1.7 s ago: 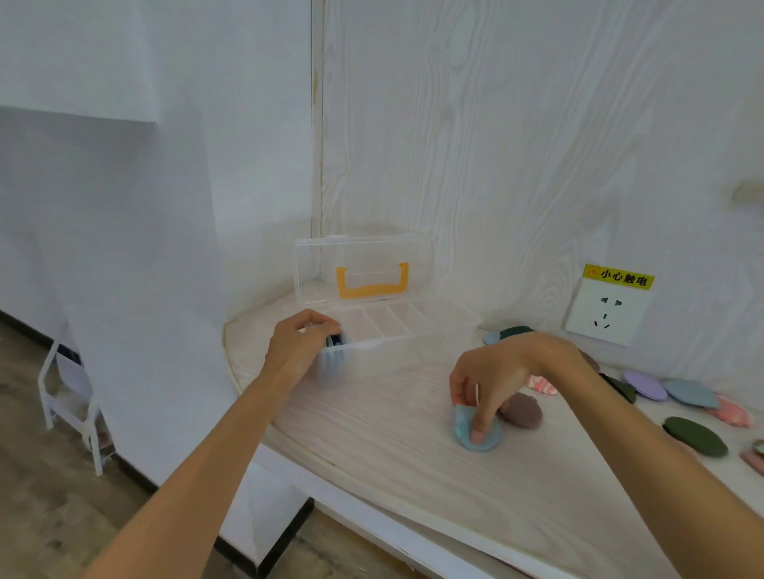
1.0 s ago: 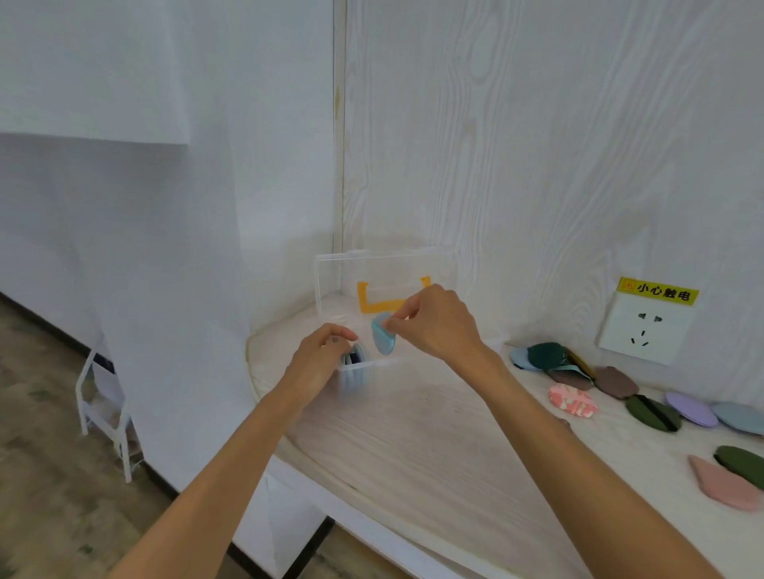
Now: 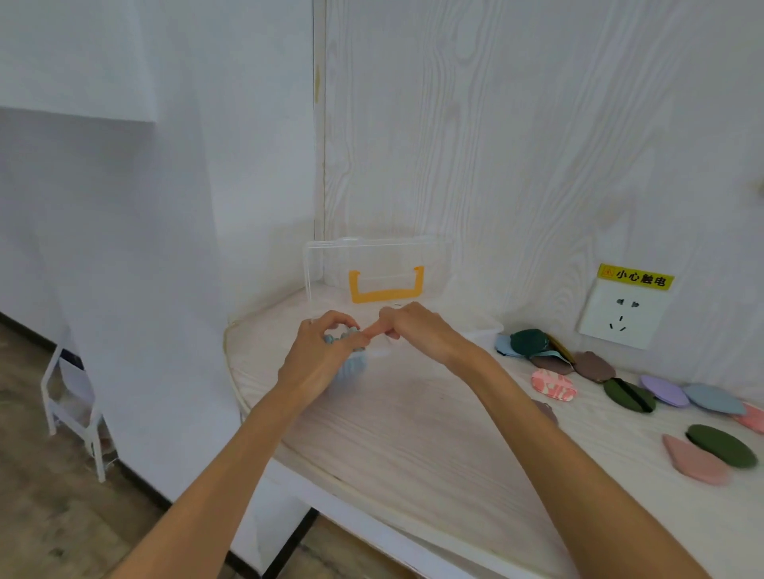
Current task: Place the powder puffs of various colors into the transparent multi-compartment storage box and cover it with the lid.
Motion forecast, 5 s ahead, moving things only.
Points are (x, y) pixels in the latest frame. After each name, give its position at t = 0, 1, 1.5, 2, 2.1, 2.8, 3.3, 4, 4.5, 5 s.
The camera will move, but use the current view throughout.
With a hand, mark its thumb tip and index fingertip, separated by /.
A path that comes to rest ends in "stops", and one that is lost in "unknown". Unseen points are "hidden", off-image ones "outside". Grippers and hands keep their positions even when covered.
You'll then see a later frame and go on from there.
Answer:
blue puff with navy strap: (504, 345) (507, 340) (466, 266) (375, 330) (370, 337) hidden hidden hidden hidden hidden
grey-blue puff: (714, 399) (714, 399) (714, 399) (714, 399) (714, 399) (714, 399) (666, 362) (606, 316) (384, 326) (371, 350)
left hand: (375, 333)/(364, 328) (370, 339)/(366, 332) (371, 343)/(366, 333) (364, 332)/(354, 314) (365, 331)/(359, 316) (377, 337)/(368, 329) (369, 337)/(367, 335) (379, 343)/(373, 336) (379, 343)/(375, 333) (365, 313)/(368, 326)
right hand: (378, 318)/(383, 357) (522, 332)/(520, 348) (492, 255)/(471, 276) (377, 309)/(380, 319) (368, 318)/(371, 325) (405, 293)/(371, 326) (658, 384)/(679, 381) (634, 325)/(626, 311) (393, 303)/(388, 292) (394, 318)/(379, 331)

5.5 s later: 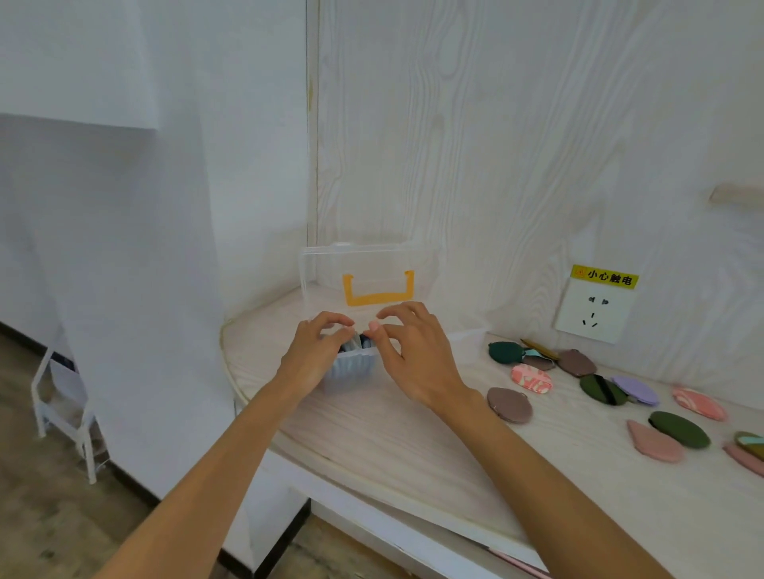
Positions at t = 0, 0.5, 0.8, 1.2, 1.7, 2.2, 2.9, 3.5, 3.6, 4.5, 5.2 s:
transparent storage box with yellow handle: (388, 334) (418, 343) (414, 333) stops
pink and white patterned puff: (531, 378) (531, 378) (531, 378) (533, 376) (464, 287) (415, 340) (414, 355) stops
coral pink patterned puff: (700, 402) (700, 402) (700, 402) (700, 402) (700, 402) (700, 402) (700, 402) (681, 377) (679, 373) (416, 335) (414, 344)
left hand: (357, 326)/(360, 325) (373, 329)/(377, 320) (371, 323)/(365, 311) (397, 316)/(408, 309) (400, 322)/(403, 316) (409, 319)/(406, 312) (412, 328)/(409, 332) (411, 328)/(408, 329) (410, 328)/(408, 329) (413, 321)/(395, 303) (407, 319)/(413, 320)
right hand: (375, 321)/(367, 334) (480, 289)/(459, 295) (532, 367)/(537, 374) (528, 375)/(547, 372) (466, 275)/(468, 268) (408, 325)/(415, 313) (612, 331)/(594, 327) (696, 397)/(698, 403) (696, 375)/(691, 386) (412, 315)/(419, 324) (423, 329)/(409, 332)

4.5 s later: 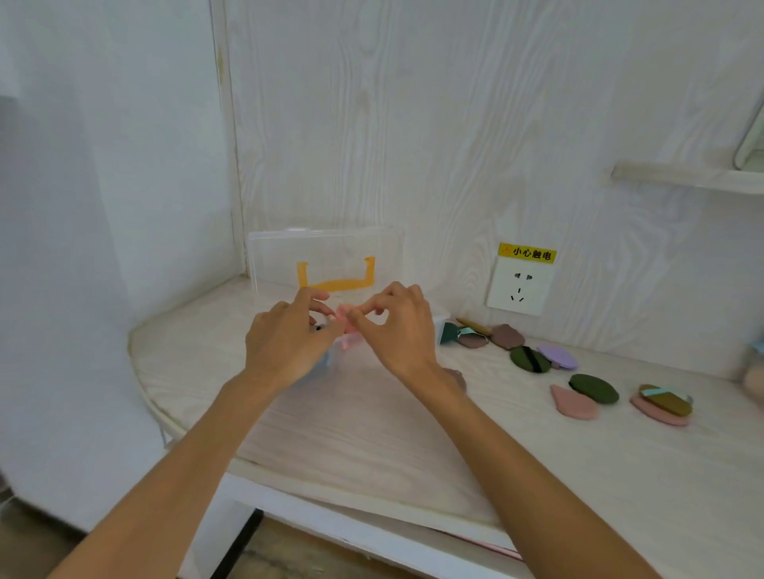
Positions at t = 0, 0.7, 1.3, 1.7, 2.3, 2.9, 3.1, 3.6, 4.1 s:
coral pink patterned puff: (346, 322) (346, 332) (348, 342) (348, 342) (348, 342) hidden hidden hidden hidden
dark teal puff: (449, 333) (449, 333) (449, 333) (449, 333) (451, 330) (453, 328) (468, 274) (366, 324) (362, 322)
left hand: (345, 308)/(326, 291) (338, 307)/(346, 307) (326, 313)/(334, 310) (330, 307)/(346, 301) (317, 304)/(340, 300) (357, 310)/(372, 314) (358, 314)/(367, 320) (343, 304)/(355, 295) (370, 331)/(367, 309)
right hand: (343, 302)/(352, 312) (356, 316)/(343, 320) (374, 309)/(348, 312) (367, 318)/(343, 319) (419, 276)/(397, 271) (451, 328)/(438, 321) (469, 281)/(470, 269) (362, 316)/(370, 325) (386, 313)/(368, 325)

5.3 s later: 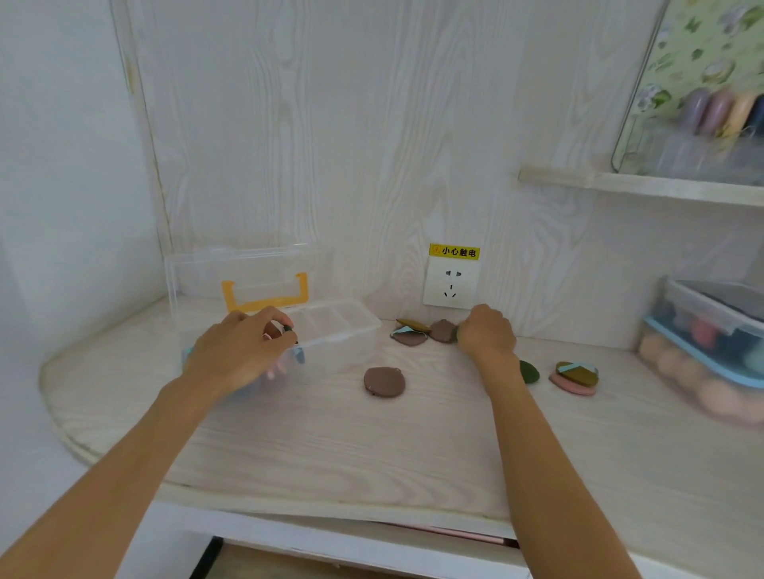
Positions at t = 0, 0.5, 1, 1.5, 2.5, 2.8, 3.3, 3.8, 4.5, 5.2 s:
green puff with black strap: (457, 334) (312, 308) (296, 318) (293, 330) hidden hidden hidden hidden hidden hidden
green oval puff with black strap: (528, 372) (528, 372) (528, 372) (528, 372) (528, 372) (520, 371) (343, 289) (301, 325) hidden hidden
right hand: (469, 328)/(471, 328) (324, 287)/(327, 298) (309, 307)/(311, 321) (302, 324)/(302, 329) (492, 354)/(495, 348) (501, 372)/(514, 354) (347, 291)/(347, 291) (306, 332)/(317, 339) (312, 326)/(321, 343) (490, 348)/(492, 337)

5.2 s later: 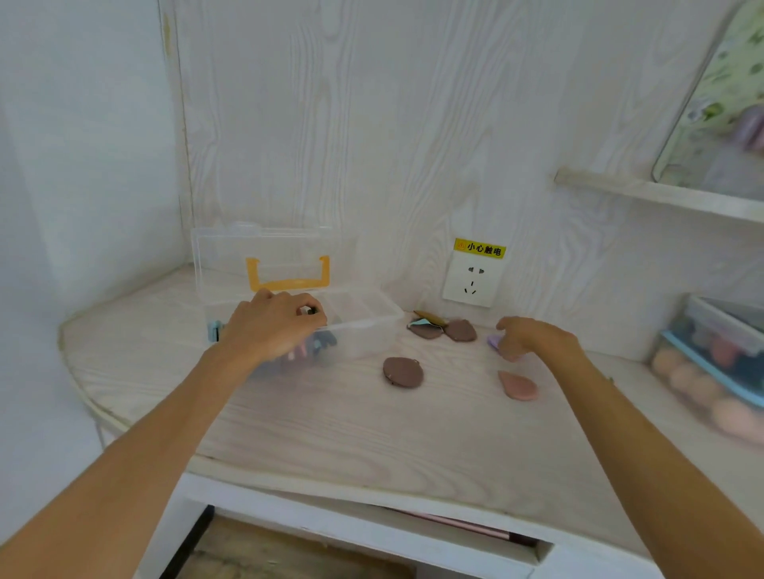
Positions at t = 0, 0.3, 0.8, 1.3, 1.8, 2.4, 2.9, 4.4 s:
lavender puff: (497, 341) (497, 338) (351, 273) (330, 303) (325, 311) (340, 320) stops
brown round puff: (402, 372) (402, 372) (402, 372) (402, 372) (402, 372) (402, 372) (402, 372) (354, 316)
left hand: (316, 312)/(323, 315) (318, 312)/(324, 315) (318, 309)/(325, 314) (327, 304)/(324, 313) (331, 304)/(319, 311) (307, 292)/(331, 292) (309, 293)/(333, 294) (334, 311)/(342, 296)
right hand: (507, 349)/(508, 338) (502, 335)/(506, 334) (354, 273)/(361, 248) (330, 290)/(329, 283) (331, 300)/(318, 292) (358, 294)/(336, 306) (356, 303)/(336, 315) (346, 300)/(354, 314)

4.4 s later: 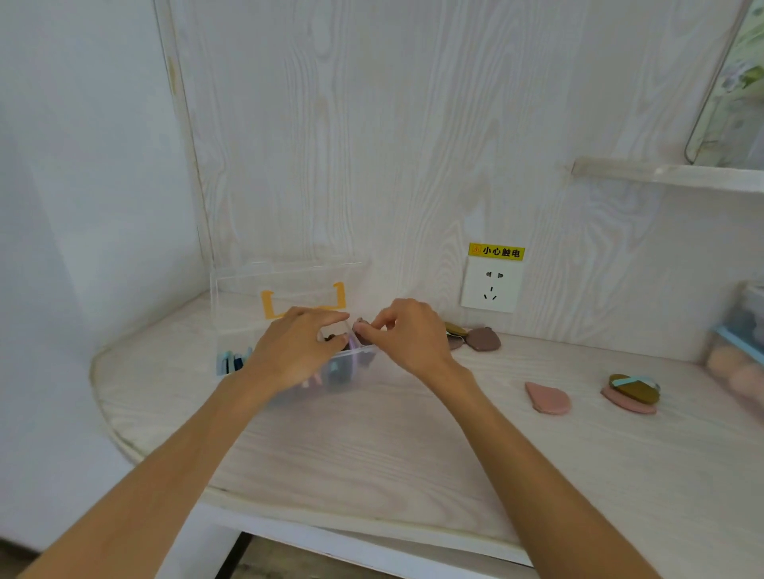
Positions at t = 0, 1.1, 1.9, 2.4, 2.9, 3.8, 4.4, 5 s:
brown round puff: (364, 334) (361, 361) stops
olive puff with pinkish strap: (455, 328) (444, 325) (363, 316) (363, 334) (362, 336) hidden hidden hidden
brown puff with light blue strap: (455, 341) (455, 341) (455, 341) (455, 341) (455, 341) (437, 335) (382, 311) (365, 332)
left hand: (345, 330)/(353, 313) (359, 332)/(361, 325) (360, 330)/(360, 326) (360, 329)/(357, 322) (356, 328)/(365, 315) (360, 329)/(364, 329) (359, 329)/(364, 322) (360, 328)/(356, 320)
right hand: (355, 318)/(365, 331) (456, 330)/(452, 313) (377, 297)/(378, 309) (369, 324)/(367, 332) (375, 324)/(373, 338) (441, 328)/(450, 343) (386, 293)/(387, 306) (364, 319)/(370, 325)

